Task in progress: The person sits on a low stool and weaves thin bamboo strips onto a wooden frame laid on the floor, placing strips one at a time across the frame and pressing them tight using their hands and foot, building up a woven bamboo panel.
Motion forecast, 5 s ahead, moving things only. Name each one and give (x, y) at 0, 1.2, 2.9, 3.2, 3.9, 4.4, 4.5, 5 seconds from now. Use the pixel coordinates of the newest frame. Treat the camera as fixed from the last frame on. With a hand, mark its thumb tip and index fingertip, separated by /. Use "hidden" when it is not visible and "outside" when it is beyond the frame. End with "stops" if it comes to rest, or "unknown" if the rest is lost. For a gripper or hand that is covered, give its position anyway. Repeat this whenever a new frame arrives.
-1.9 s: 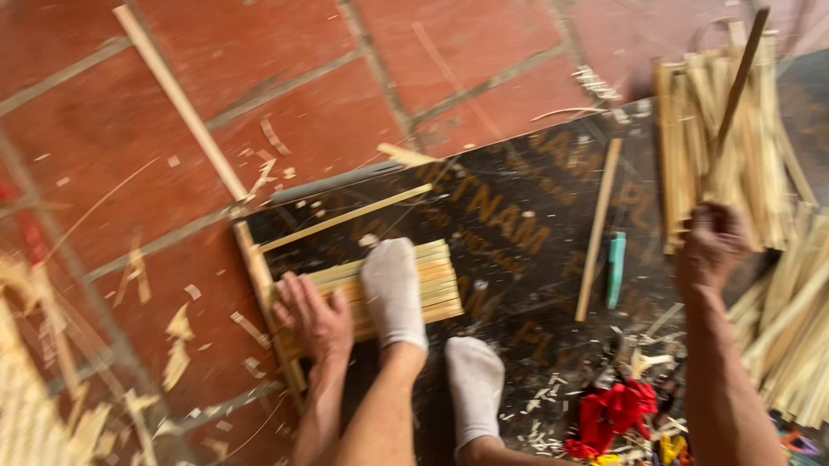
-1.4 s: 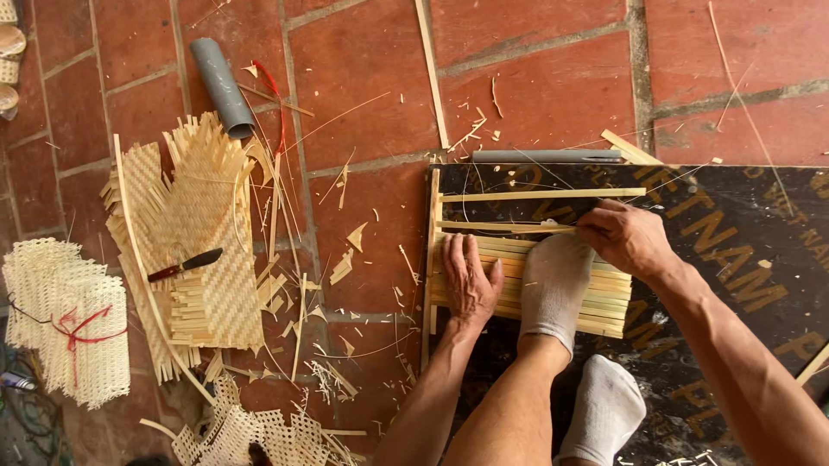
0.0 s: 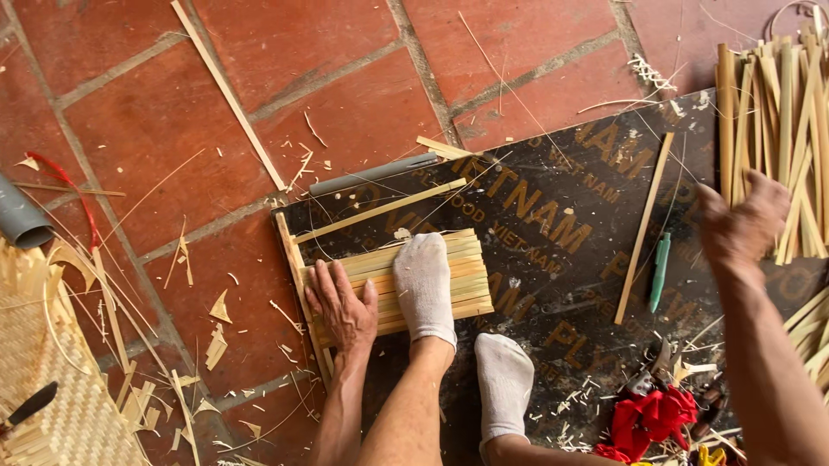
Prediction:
pale bamboo strip: (380, 210) (380, 210) (380, 210) (380, 210) (380, 210) (380, 210) (380, 210) (367, 195)
bamboo strip: hidden hidden hidden (667, 111) (389, 222) stops
left hand: (369, 282)/(333, 261) (375, 265)/(336, 249) (379, 258)/(352, 238) (380, 260)/(350, 240) (382, 254)/(350, 238) (385, 256)/(350, 236) stops
right hand: (698, 188)/(746, 171) (423, 212)/(422, 209) unknown

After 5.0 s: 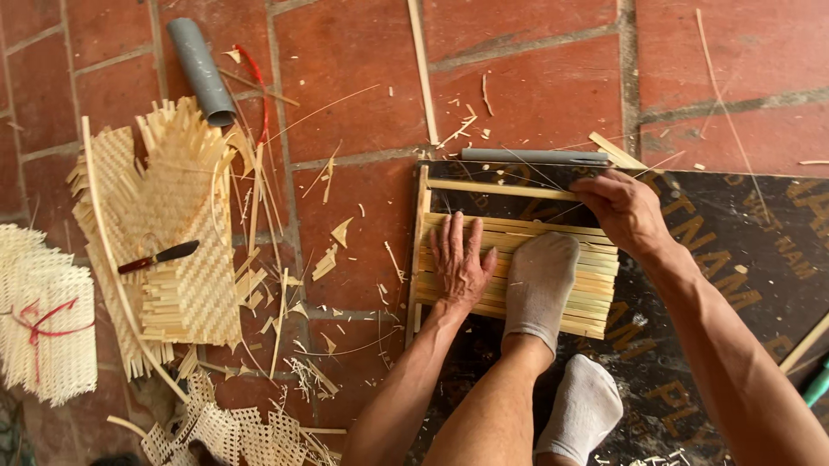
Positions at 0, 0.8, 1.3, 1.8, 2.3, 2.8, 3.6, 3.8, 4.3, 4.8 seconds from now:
pale bamboo strip: (521, 192) (522, 215) (523, 222) (510, 228) stops
bamboo measuring stick: (806, 344) (806, 344) (806, 344) (806, 344) (806, 344) outside (680, 373) (678, 365) (690, 373) (683, 363)
left hand: (494, 248)/(476, 218) (500, 251)/(482, 220) (498, 256)/(481, 223) (482, 278)/(460, 237) (481, 284)/(459, 241) (549, 275)/(552, 233) (557, 256)/(570, 216) (551, 269)/(565, 218) (548, 279)/(565, 218) (551, 279)/(565, 217)
right hand: (577, 196)/(574, 188) (571, 215)/(566, 207) (605, 241)/(602, 224) (569, 269)/(586, 231) (565, 263)/(582, 226) (740, 392)/(765, 402) (560, 350)/(561, 344) (541, 346)/(551, 347) (548, 348)/(558, 356) (548, 348)/(556, 355)

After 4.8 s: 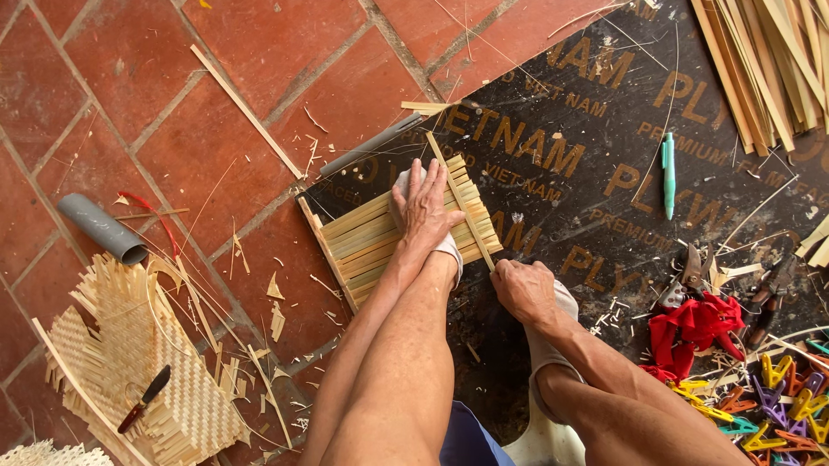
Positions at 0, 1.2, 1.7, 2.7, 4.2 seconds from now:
teal pen: (668, 175) (668, 175) (668, 175) (521, 180) (462, 144)
left hand: (465, 219)/(443, 166) (464, 219)/(443, 165) (473, 232)/(444, 165) (476, 241)/(445, 169) (475, 231)/(450, 167)
right hand: (493, 275)/(504, 277) (496, 274)/(503, 276) (493, 275)/(506, 275) (512, 177)/(511, 168) (453, 144)/(463, 158)

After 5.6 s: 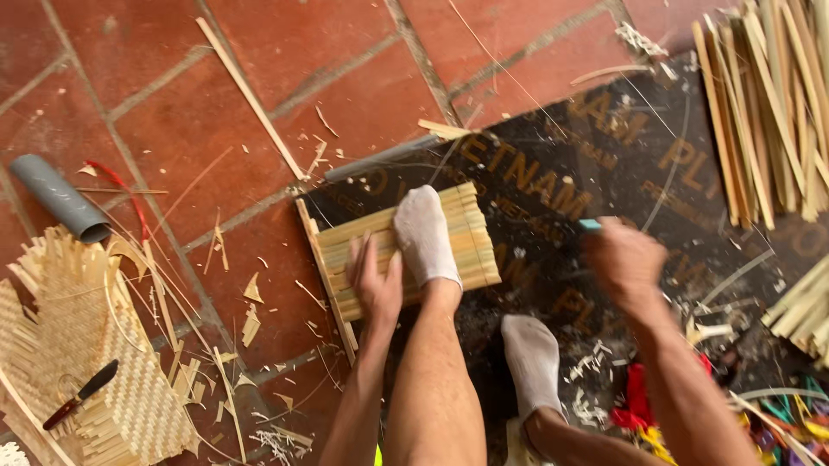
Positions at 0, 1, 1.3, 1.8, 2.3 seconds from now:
teal pen: (592, 227) (626, 236) stops
left hand: (396, 260)/(372, 238) (374, 322)/(363, 305) (374, 321)/(362, 303) (375, 319)/(364, 299) (369, 312)/(357, 294)
right hand: (589, 240)/(603, 243) (463, 219)/(445, 196) (461, 217)/(444, 194) (460, 226)/(443, 195) (456, 282)/(423, 213)

